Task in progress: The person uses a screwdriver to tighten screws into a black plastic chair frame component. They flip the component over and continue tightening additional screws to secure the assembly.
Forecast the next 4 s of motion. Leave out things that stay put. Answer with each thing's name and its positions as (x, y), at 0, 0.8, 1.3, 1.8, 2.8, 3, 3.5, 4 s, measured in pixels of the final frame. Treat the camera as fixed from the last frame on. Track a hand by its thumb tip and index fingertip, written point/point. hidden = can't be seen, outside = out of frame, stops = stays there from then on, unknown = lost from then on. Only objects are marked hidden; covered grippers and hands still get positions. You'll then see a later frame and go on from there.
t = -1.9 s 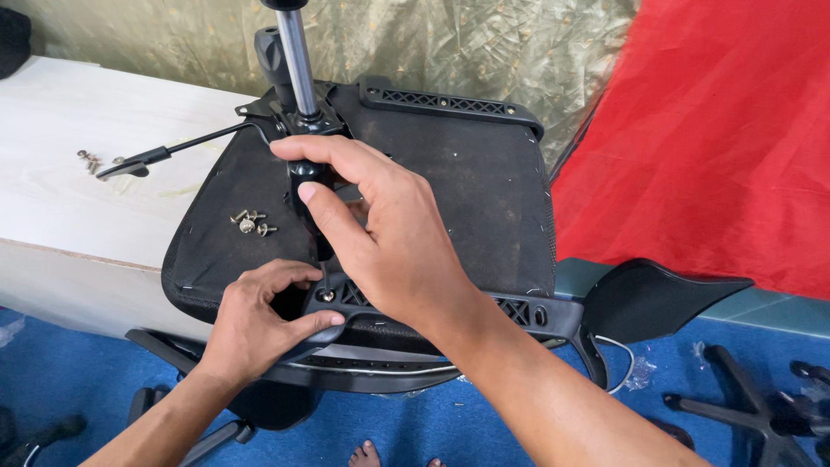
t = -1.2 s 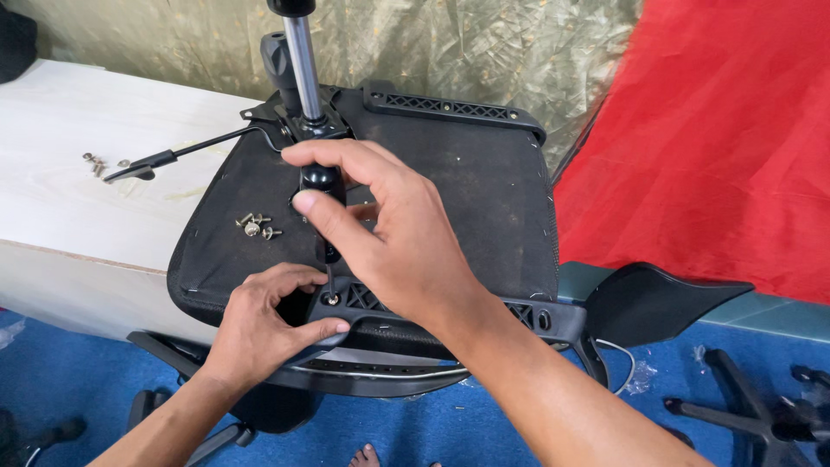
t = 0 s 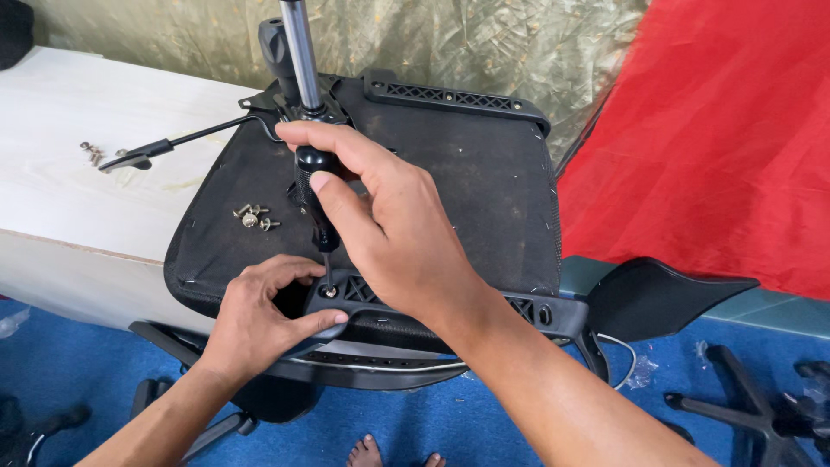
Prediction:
right hand: (315, 172)/(283, 120) (297, 189)/(284, 140) (304, 193)/(285, 145) (293, 197)/(283, 157) (292, 198)/(281, 153) (314, 186)/(291, 144) (298, 189)/(288, 149) (314, 182)/(286, 138)

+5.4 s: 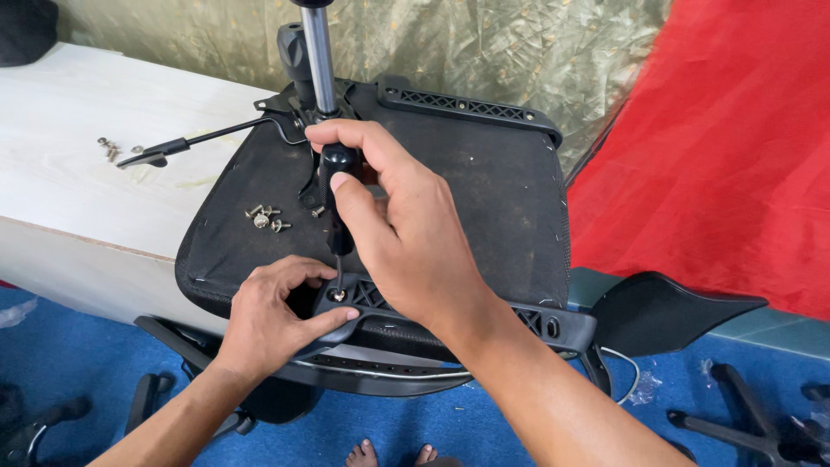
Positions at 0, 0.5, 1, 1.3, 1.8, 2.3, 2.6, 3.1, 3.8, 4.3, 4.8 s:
black-handled screwdriver: (337, 213) (336, 226) (338, 212) (340, 211) (340, 217) (339, 228) (333, 230) (335, 230) (337, 204) (337, 232) (334, 225)
right hand: (341, 183)/(317, 139) (310, 191)/(302, 144) (341, 176)/(320, 131) (335, 176)/(317, 120) (330, 182)/(303, 141) (311, 202)/(303, 151) (309, 204)/(302, 151) (310, 207)/(299, 156) (307, 216)/(300, 157) (308, 211)/(300, 159) (314, 192)/(293, 139)

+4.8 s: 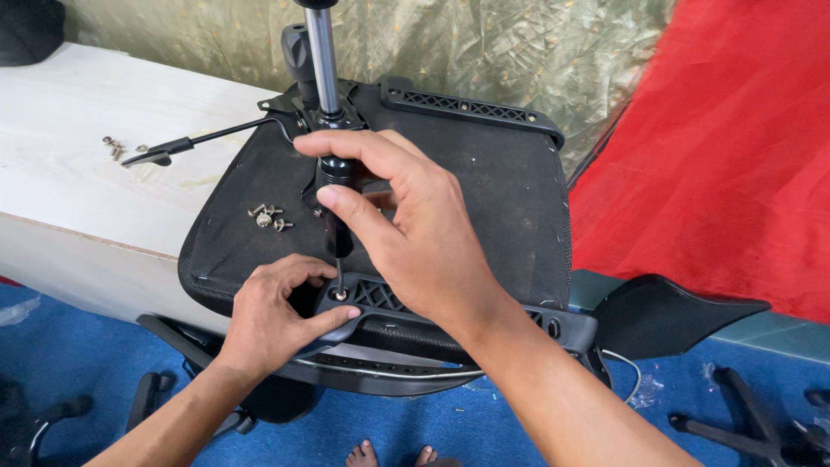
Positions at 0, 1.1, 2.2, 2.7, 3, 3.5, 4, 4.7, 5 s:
black-handled screwdriver: (337, 223) (398, 184) (446, 247) (533, 273) (567, 264) (530, 256) (531, 259) (496, 263) (492, 279)
black plastic loop armrest: (402, 313) (402, 313) (402, 313) (436, 316) stops
long silver screw: (341, 294) (320, 265) (289, 204) stops
long silver screw: (318, 211) (318, 211) (318, 211) (318, 211) (318, 211) (309, 204) (302, 198) (280, 180) (277, 178)
long silver screw: (382, 208) (382, 208) (382, 208) (382, 208) (382, 208) (376, 200) (317, 196) (289, 180) (291, 179)
left hand: (352, 314)/(330, 278) (331, 274)/(330, 266) (333, 253)/(323, 226) (365, 341)/(379, 256) (381, 304)/(372, 256) (370, 211)/(370, 206) (308, 203)/(312, 189) (316, 186)/(305, 170) (379, 347)/(376, 274)
right hand: (318, 190)/(297, 137) (406, 157)/(423, 104) (475, 236)/(506, 249) (544, 287)/(529, 274) (539, 305)/(575, 324) (512, 300)/(536, 312) (513, 302)/(539, 315) (494, 291)/(520, 308) (504, 305)/(511, 279)

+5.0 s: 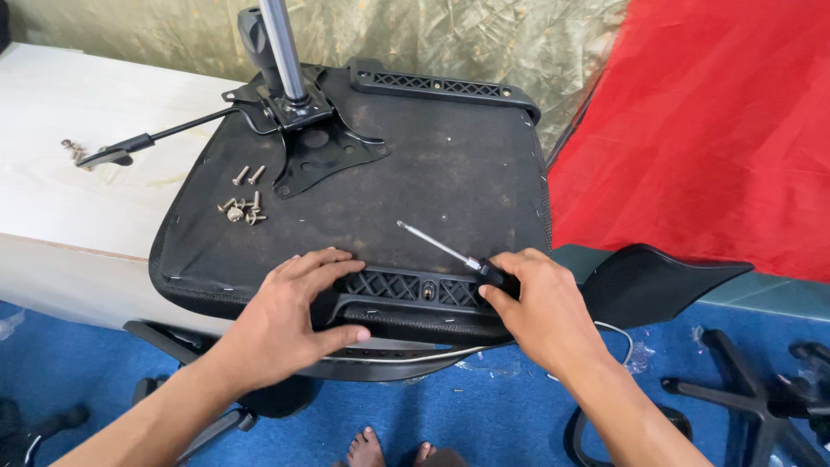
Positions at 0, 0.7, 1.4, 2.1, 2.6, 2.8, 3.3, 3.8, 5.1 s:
black-handled screwdriver: (472, 263) (518, 274) (575, 221) (581, 231) (591, 223) (600, 218) (607, 228) hidden (548, 228)
black plastic loop armrest: (407, 301) (412, 299) (427, 276) (402, 276) (412, 259) (412, 264) (430, 240) (505, 220) (390, 158)
left hand: (361, 339)/(354, 267) (359, 332)/(354, 242) (332, 309)/(357, 238) (308, 258)/(323, 232) (341, 193)/(338, 198) (345, 223)/(324, 194) (340, 210)/(338, 179) (395, 219)/(391, 220) (449, 255)/(473, 269)
right hand: (485, 288)/(491, 263) (499, 345)/(528, 277) (564, 284)/(566, 244) (531, 268)/(557, 261) (544, 243)/(575, 237) (548, 230)/(574, 233) (601, 191)/(589, 206) (522, 202)/(513, 194) (509, 232)/(502, 203)

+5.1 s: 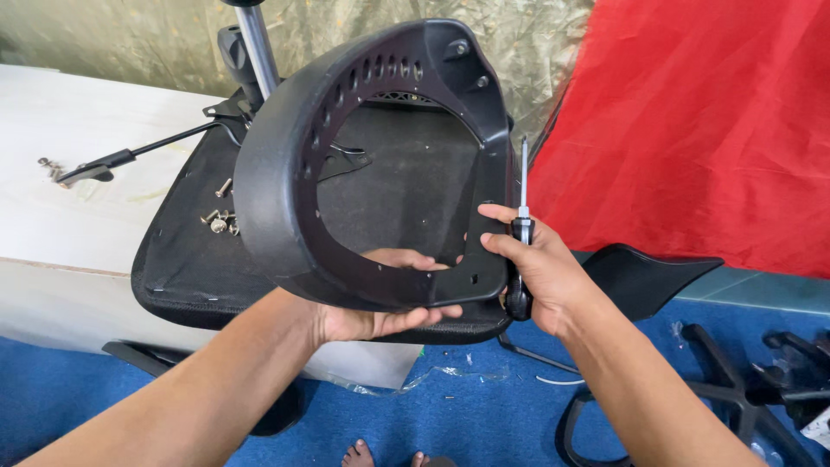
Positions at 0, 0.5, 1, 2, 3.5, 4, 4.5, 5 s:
black-handled screwdriver: (523, 231) (531, 191) (510, 178) (522, 175) (472, 222) (472, 227) (475, 217) (476, 212)
black plastic loop armrest: (370, 169) (415, 230) (397, 204) (408, 178) (402, 164) (401, 170) (382, 164) (377, 169)
left hand: (430, 260)/(454, 273) (341, 190)/(352, 216) (315, 205)/(327, 223) (335, 203)/(330, 186) (318, 220)/(285, 161) (314, 224)/(288, 165) (313, 239)/(269, 175) (304, 201)/(274, 166)
right hand: (486, 236)/(479, 209) (506, 224)/(497, 204) (482, 203)/(482, 157) (491, 184)/(499, 160) (461, 245)/(461, 213) (461, 250)/(458, 216) (461, 241)/(465, 205) (462, 233)/(462, 196)

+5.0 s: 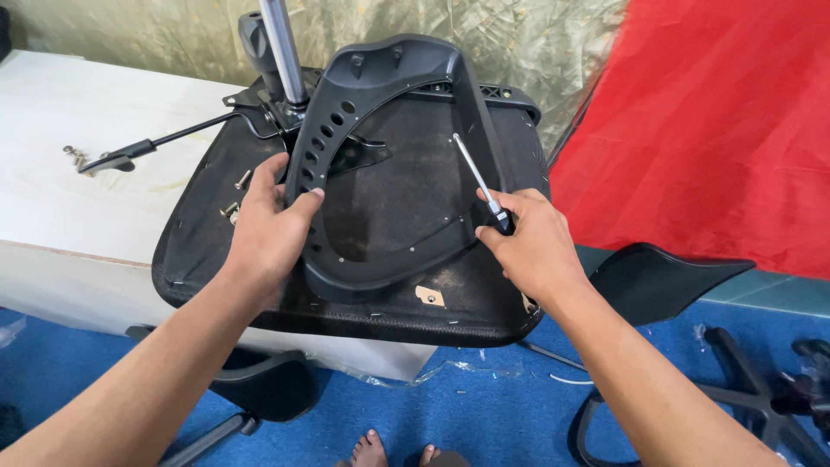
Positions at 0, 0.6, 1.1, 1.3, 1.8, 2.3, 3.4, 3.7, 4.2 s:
black-handled screwdriver: (495, 210) (501, 206) (480, 200) (467, 204) (498, 141) (510, 142) (506, 149) (510, 146) (496, 153)
left hand: (316, 195)/(287, 157) (311, 214)/(284, 164) (340, 193)/(343, 189) (376, 202)/(379, 180) (430, 225)/(439, 209) (443, 286)/(439, 238) (455, 273)/(445, 231) (455, 267)/(445, 226) (420, 271)/(429, 229)
right hand: (480, 232)/(481, 193) (477, 222)/(480, 198) (485, 239)/(470, 186) (487, 223)/(485, 176) (486, 139)/(515, 77) (507, 132)/(536, 63) (499, 142)/(523, 76) (503, 138)/(527, 75) (494, 143)/(516, 83)

